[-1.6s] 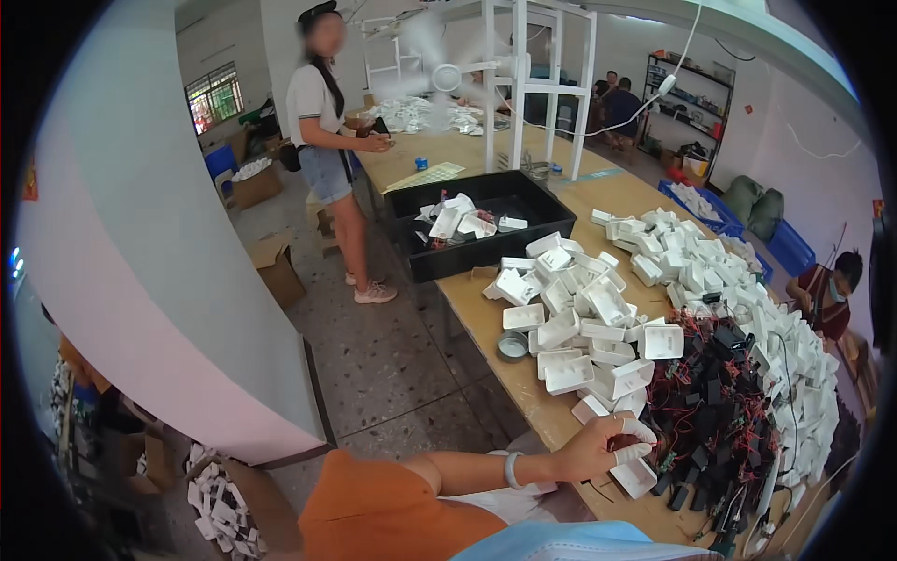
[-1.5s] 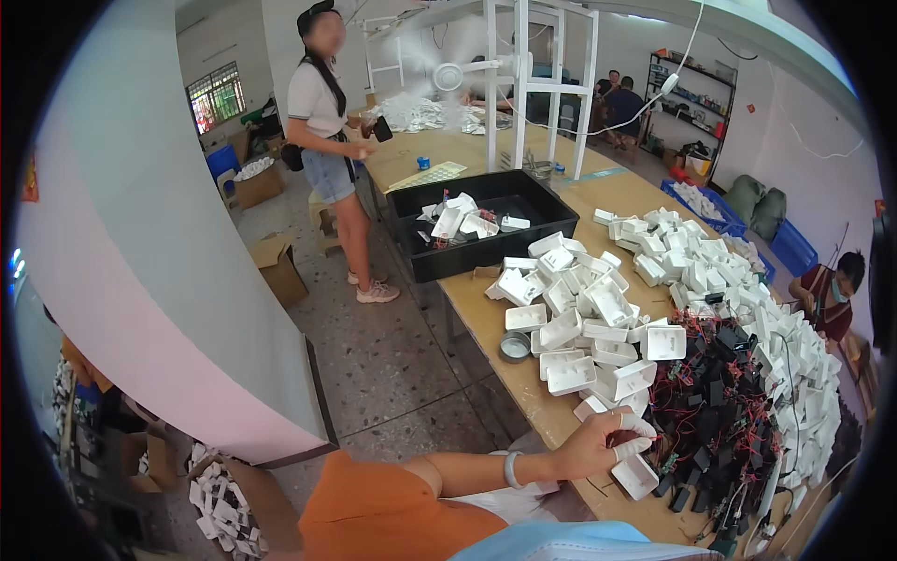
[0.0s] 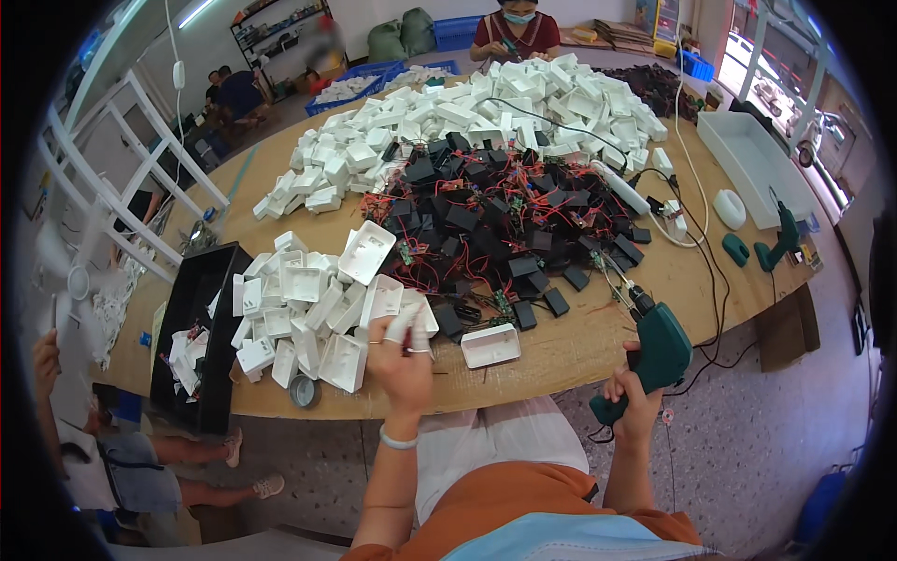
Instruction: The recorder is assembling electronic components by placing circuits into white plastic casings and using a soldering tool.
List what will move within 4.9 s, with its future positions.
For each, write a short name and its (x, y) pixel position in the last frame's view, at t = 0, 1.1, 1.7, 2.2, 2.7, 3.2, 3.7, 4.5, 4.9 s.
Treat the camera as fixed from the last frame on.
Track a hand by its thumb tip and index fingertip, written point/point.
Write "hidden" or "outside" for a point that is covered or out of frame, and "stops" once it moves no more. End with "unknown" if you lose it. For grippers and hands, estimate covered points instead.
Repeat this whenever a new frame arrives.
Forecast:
green soldering gun: (656, 351) (647, 341) (666, 330) (660, 333) (658, 335) (657, 336) (655, 338) (652, 347) (657, 345)
wired circuit with black box: (408, 341) (272, 364) (311, 387) (247, 353) (364, 399) (409, 375) (409, 371) (409, 365) (372, 363)
left hand: (422, 320)/(418, 307) (232, 277)/(232, 278) (247, 302)/(252, 291) (217, 299)/(223, 299) (341, 314)/(349, 310) (479, 335)/(475, 325) (487, 358)/(478, 356) (390, 312)/(386, 301) (306, 289)/(310, 273)
right hand: (620, 371)/(627, 345) (619, 360)/(622, 337) (637, 352)/(639, 329) (628, 357)/(628, 342) (620, 362)/(627, 370) (612, 357)/(621, 363) (618, 357)/(623, 339) (618, 368)/(625, 343) (622, 366)/(628, 343)

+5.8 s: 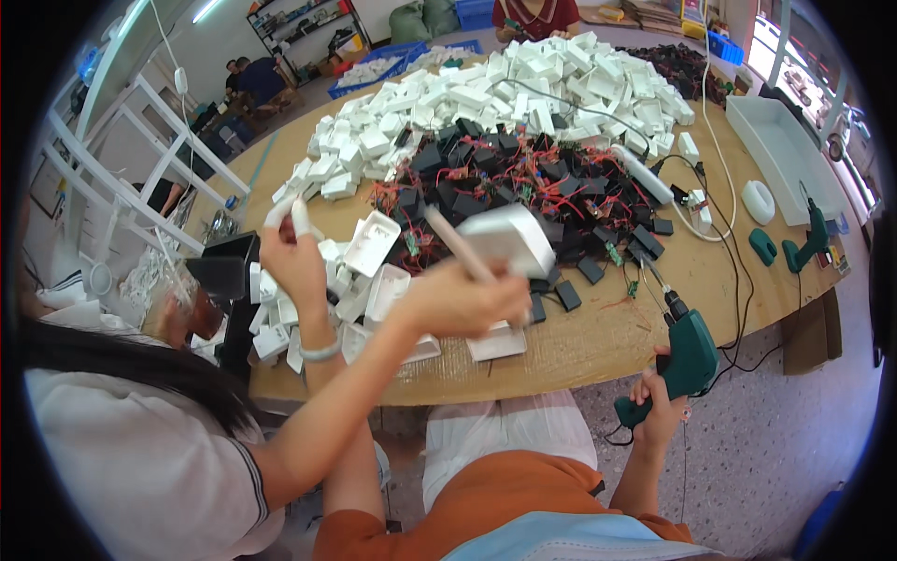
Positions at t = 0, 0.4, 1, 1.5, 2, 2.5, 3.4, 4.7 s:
green soldering gun: (687, 356) (708, 371) (681, 405) (640, 425) (631, 429) (620, 421) (628, 433) (610, 407)
white plastic casing: (498, 342) (498, 342) (498, 342) (498, 342) (498, 342) (566, 329) stops
wired circuit with black box: (331, 296) (363, 317) (405, 344) (442, 365) (466, 376) (471, 375) stops
left hand: (483, 268)/(493, 263) (391, 170)/(390, 158) (382, 252)/(380, 241) (526, 355)/(527, 339) (554, 351)/(554, 342) (564, 343)/(559, 338) (555, 354)/(550, 347) (563, 339)/(561, 333)
right hand: (650, 370)/(659, 345) (667, 384)/(679, 359) (643, 420)/(658, 395) (607, 444)/(616, 422) (599, 445)/(603, 432) (595, 437)/(602, 423) (601, 443)/(610, 430) (593, 423)/(600, 412)

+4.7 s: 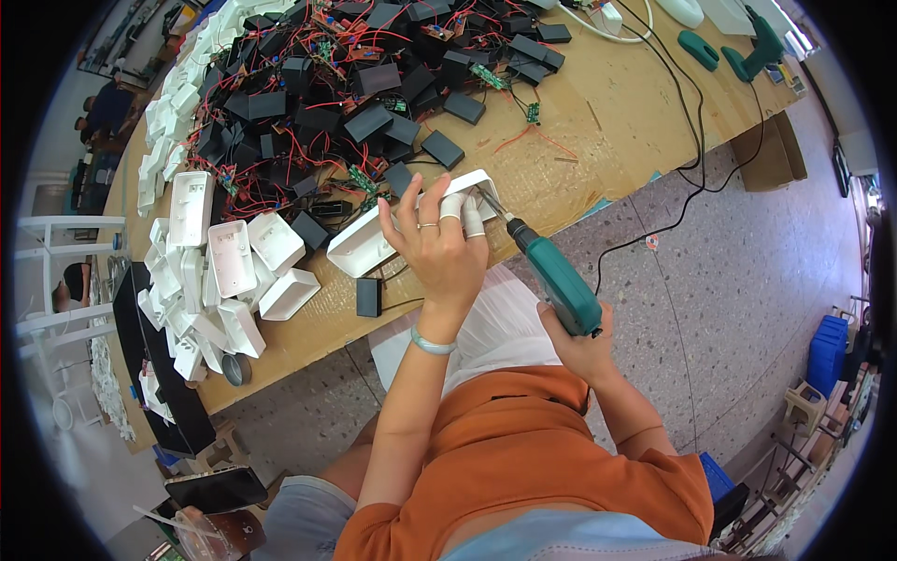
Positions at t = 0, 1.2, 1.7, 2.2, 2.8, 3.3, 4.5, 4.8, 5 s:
green soldering gun: (561, 282) (559, 282) (566, 284) (628, 304) (627, 304) (624, 313) (564, 288) stops
right hand: (545, 308)/(550, 292) (551, 312)/(555, 289) (557, 310)/(561, 285) (588, 332)/(590, 299) (588, 332)/(588, 299) (585, 339)/(586, 308) (549, 315)/(557, 297) stops

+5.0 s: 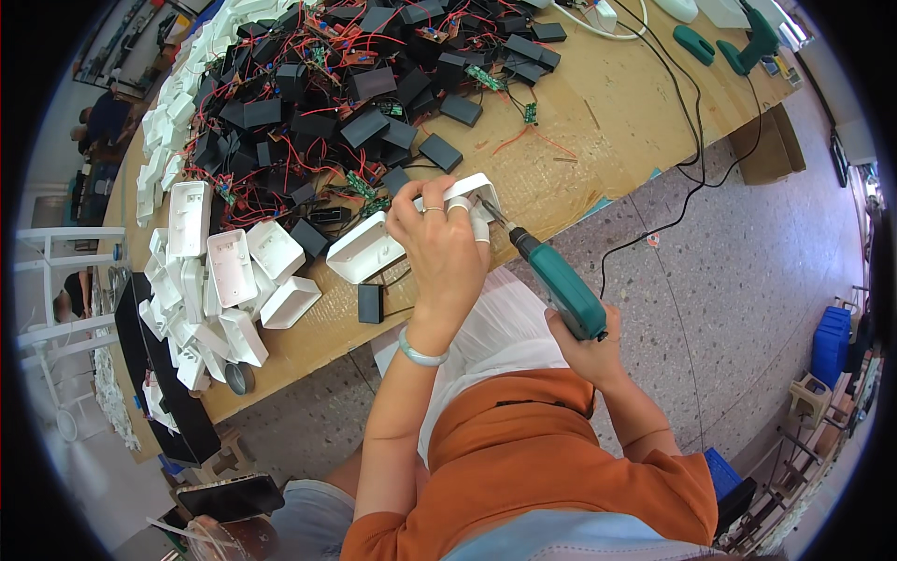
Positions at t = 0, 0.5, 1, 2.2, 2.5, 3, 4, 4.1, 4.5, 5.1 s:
green soldering gun: (563, 288) (563, 285) (568, 289) (628, 298) (655, 283) (656, 247) (628, 235) (625, 234) (662, 233) (632, 239)
white plastic casing: (464, 198) (465, 197) (464, 197) (458, 190) (463, 167) (255, 233) hidden hidden hidden hidden
wired circuit with black box: hidden hidden hidden hidden hidden hidden hidden hidden (223, 194) (212, 233)
left hand: (473, 220)/(464, 209) (472, 221)/(463, 212) (472, 222)/(461, 211) (453, 203)/(443, 190) (457, 181)/(444, 173) (239, 256)/(247, 217) (195, 318)/(175, 305) (293, 263)/(278, 246) (231, 175)/(201, 183) (143, 243)/(144, 220)
right hand: (552, 314)/(560, 295) (554, 312)/(559, 299) (557, 315)/(559, 293) (590, 322)/(593, 292) (612, 306)/(622, 276) (615, 276)/(624, 248) (584, 271)/(595, 235) (580, 271)/(589, 234) (616, 265)/(628, 228) (595, 269)/(605, 235)

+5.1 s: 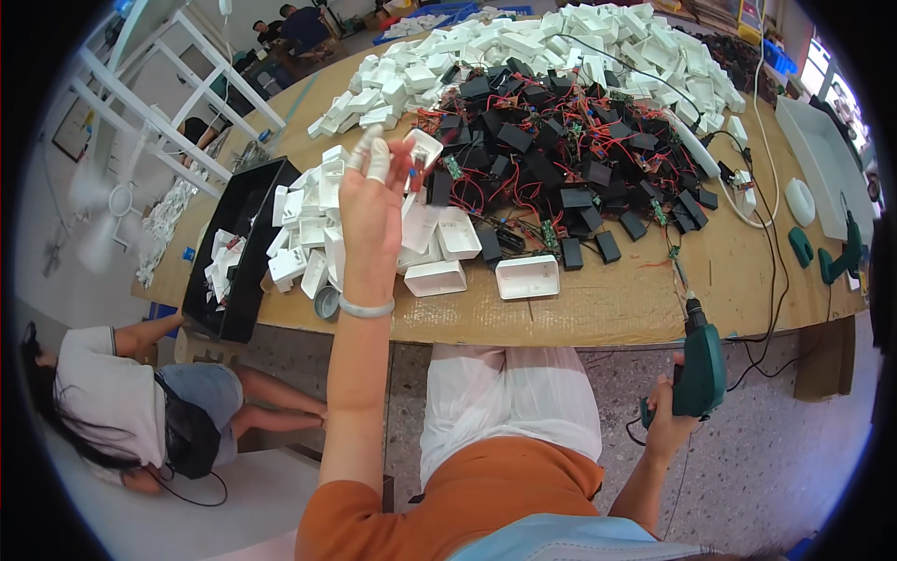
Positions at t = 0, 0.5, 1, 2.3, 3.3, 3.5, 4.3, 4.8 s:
green soldering gun: (699, 369) (680, 361) (665, 380) (589, 368) (592, 366) (593, 365) (594, 365) (631, 388)
wired circuit with black box: (437, 187) (435, 270) (480, 286) (461, 320) stops
left hand: (381, 145)/(388, 132) (422, 229)/(434, 227) (506, 273)/(510, 255) (535, 290)/(532, 282) (537, 294)/(532, 282) stops
right hand: (665, 381)/(682, 359) (650, 385)/(664, 363) (626, 393)/(643, 369) (574, 382)/(584, 372) (578, 386)/(584, 371) (579, 384)/(584, 367) (580, 383)/(587, 367) (599, 402)/(605, 394)

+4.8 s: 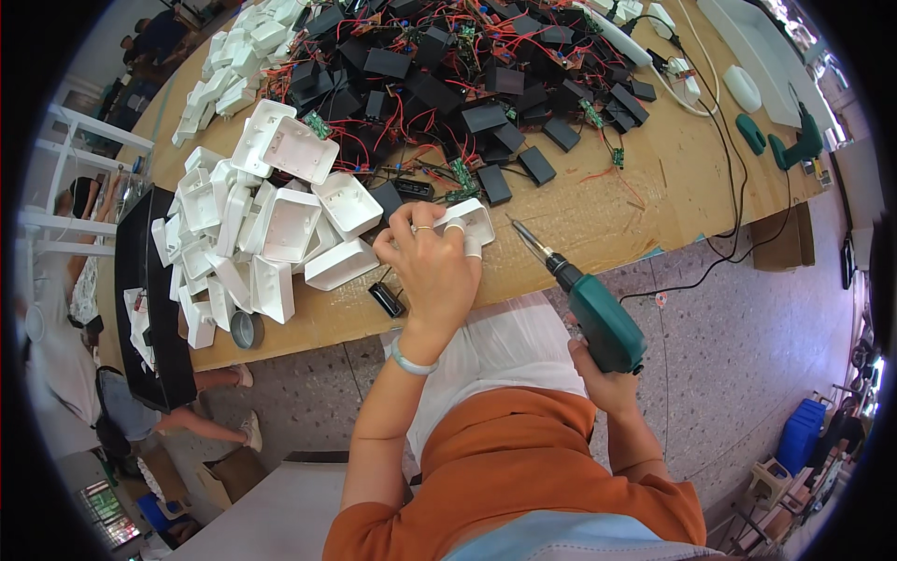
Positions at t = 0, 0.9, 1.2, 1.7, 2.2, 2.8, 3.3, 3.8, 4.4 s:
green soldering gun: (604, 321) (613, 323) (617, 326) (614, 325) (614, 323) (573, 317) (556, 306) stops
wired circuit with black box: (385, 299) (379, 295) (416, 251) (381, 293) (379, 295) (385, 303) stops
left hand: (462, 249)/(454, 237) (436, 301)/(448, 275) (434, 294)/(447, 267) (431, 292)/(430, 272) (458, 272)/(467, 250) (462, 237)/(456, 227) (460, 234)/(453, 221) unknown
right hand: (572, 344)/(576, 334) (579, 345)/(581, 318) (583, 349)/(586, 320) (578, 350)/(580, 322) (580, 347)/(581, 321) (550, 340)/(556, 328) (540, 328)/(544, 311) stops

